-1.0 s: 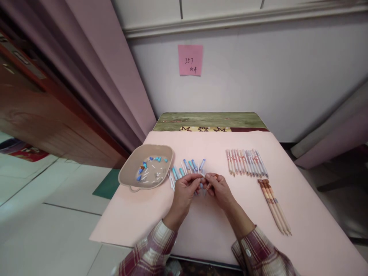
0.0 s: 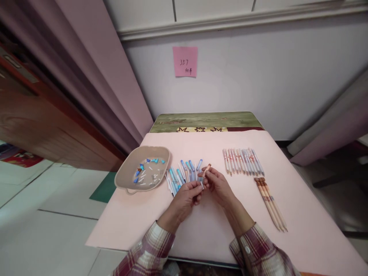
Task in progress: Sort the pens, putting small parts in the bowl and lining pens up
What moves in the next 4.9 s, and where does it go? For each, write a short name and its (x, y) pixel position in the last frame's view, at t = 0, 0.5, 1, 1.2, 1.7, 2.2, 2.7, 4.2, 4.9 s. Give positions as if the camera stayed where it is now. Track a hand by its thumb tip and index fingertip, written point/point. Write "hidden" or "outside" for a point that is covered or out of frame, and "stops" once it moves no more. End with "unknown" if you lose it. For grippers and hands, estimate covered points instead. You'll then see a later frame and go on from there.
beige pen with brown end: (206, 171) (204, 175) (206, 173) (206, 176) (206, 173) (207, 172) (196, 180) (202, 176) (201, 187)
left hand: (205, 186)/(204, 189) (207, 186)/(205, 192) (202, 178)/(200, 187) (201, 179)/(200, 186) (193, 179)/(192, 175) (189, 173)/(187, 174) (189, 172)/(188, 171) (194, 180)/(196, 182) (195, 189)/(195, 187)
right hand: (207, 171)/(204, 170) (205, 174)/(200, 174) (206, 174)/(207, 176) (204, 176)/(205, 177) (207, 175)/(206, 171) (209, 170)/(203, 172) (198, 182)/(196, 183) (204, 174)/(203, 174) (200, 189)/(201, 186)

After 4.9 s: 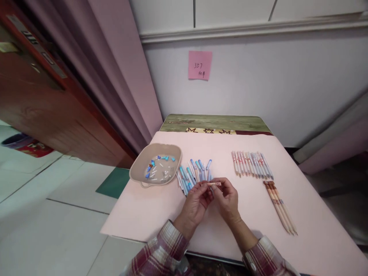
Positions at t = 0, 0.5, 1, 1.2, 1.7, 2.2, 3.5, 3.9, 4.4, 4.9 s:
beige pen with brown end: (213, 184) (196, 161) (195, 159) (193, 159) (191, 160) (191, 159) (190, 161) (190, 161) (196, 164) (190, 161)
left hand: (208, 185)/(208, 184) (193, 162)/(196, 162) (193, 159)/(195, 157) (192, 160)/(193, 158) (190, 160)/(191, 159) (190, 160)/(193, 158) (192, 161)/(193, 162) (192, 161)/(193, 164) (197, 163)/(199, 166) (186, 161)/(188, 160)
right hand: (212, 186)/(213, 183) (223, 184)/(222, 182) (217, 185)/(216, 186) (206, 186)/(204, 184) (208, 177)/(207, 177) (207, 171)/(209, 171) (207, 175)/(206, 176) (207, 175)/(206, 176) (205, 171)/(207, 169) (200, 180)/(202, 181)

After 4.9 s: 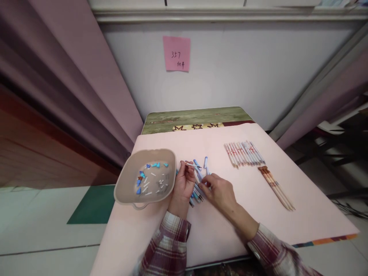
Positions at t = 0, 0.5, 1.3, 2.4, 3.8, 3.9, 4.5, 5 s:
beige pen with brown end: (187, 164) (188, 164) (190, 164) (203, 169) (211, 174) (213, 174) (215, 182) (221, 188)
beige lower pen barrel: hidden (201, 176) (226, 178) (220, 178) (221, 181) (222, 183) (220, 189) (227, 201)
left hand: (183, 164)/(186, 163) (184, 164)/(187, 163) (190, 162)/(191, 165) (203, 166)/(205, 168) (211, 171)/(206, 166) (212, 171)/(207, 166) (220, 180)/(211, 172) (211, 180)/(203, 172)
right hand: (203, 182)/(204, 183) (208, 179)/(209, 180) (237, 183)/(232, 179) (226, 183)/(226, 180) (220, 184)/(223, 181) (220, 184)/(225, 186) (219, 192)/(222, 196) (225, 195)/(224, 202)

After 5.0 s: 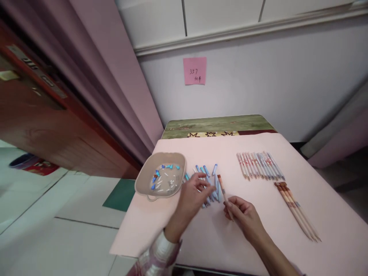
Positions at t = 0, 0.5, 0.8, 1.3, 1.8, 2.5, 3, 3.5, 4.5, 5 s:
beige pen with brown end: (225, 195) (224, 198) (220, 199) (216, 195) (221, 198) (233, 214) (236, 216) (236, 214) (286, 198) (287, 205)
beige lower pen barrel: (229, 209) (228, 212) (225, 213) (221, 207) (225, 208) (243, 228) (246, 231) (245, 226) (294, 211) (296, 221)
small brown pen cap: (156, 176) (156, 176) hidden hidden hidden (218, 187) (220, 191) (225, 196) (275, 181) (274, 182)
left hand: (212, 185)/(207, 177) (147, 169)/(149, 169) (152, 174)/(154, 174) (154, 176)/(157, 175) unknown
right hand: (227, 204)/(226, 210) (226, 205)/(225, 211) (223, 207)/(223, 213) (221, 206)/(222, 210) (223, 204)/(223, 208) (240, 228)/(241, 234) (244, 231)/(245, 236) (246, 228)/(246, 229) (295, 211)/(296, 216) (307, 207)/(308, 211)

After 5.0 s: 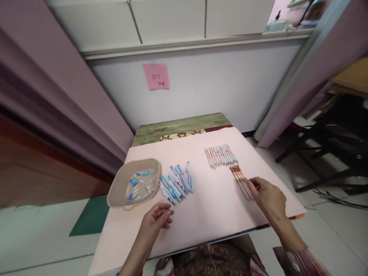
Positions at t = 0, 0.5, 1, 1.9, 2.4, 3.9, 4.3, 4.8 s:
light blue pen barrel: (191, 182) (191, 182) (188, 179) (189, 180) (189, 182) (192, 174) stops
left hand: (173, 210)/(171, 208) (173, 209)/(172, 203) (170, 194)/(172, 184) (168, 191)/(174, 181) (172, 187)/(175, 184) (155, 189)/(158, 186) (113, 182)/(112, 183) (140, 181)/(140, 181)
right hand: (247, 181)/(249, 184) (215, 188)/(218, 192) (188, 182)/(192, 180) (192, 178)/(193, 181) (194, 179)/(195, 182) (192, 179)/(194, 180) (195, 178)/(196, 178) (196, 180)/(197, 177)

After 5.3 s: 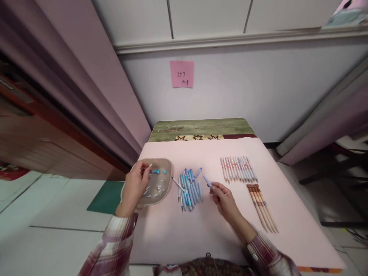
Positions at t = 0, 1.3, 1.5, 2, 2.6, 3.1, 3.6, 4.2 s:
light blue pen barrel: (208, 182) (206, 190) (206, 190) (206, 189) (206, 187) (205, 188) stops
right hand: (212, 187)/(209, 187) (208, 197)/(209, 195) (208, 197)/(209, 195) (208, 195)/(209, 194) (210, 194)/(211, 193) (212, 193)/(213, 189) (210, 194)/(209, 193) (210, 178)/(209, 179)

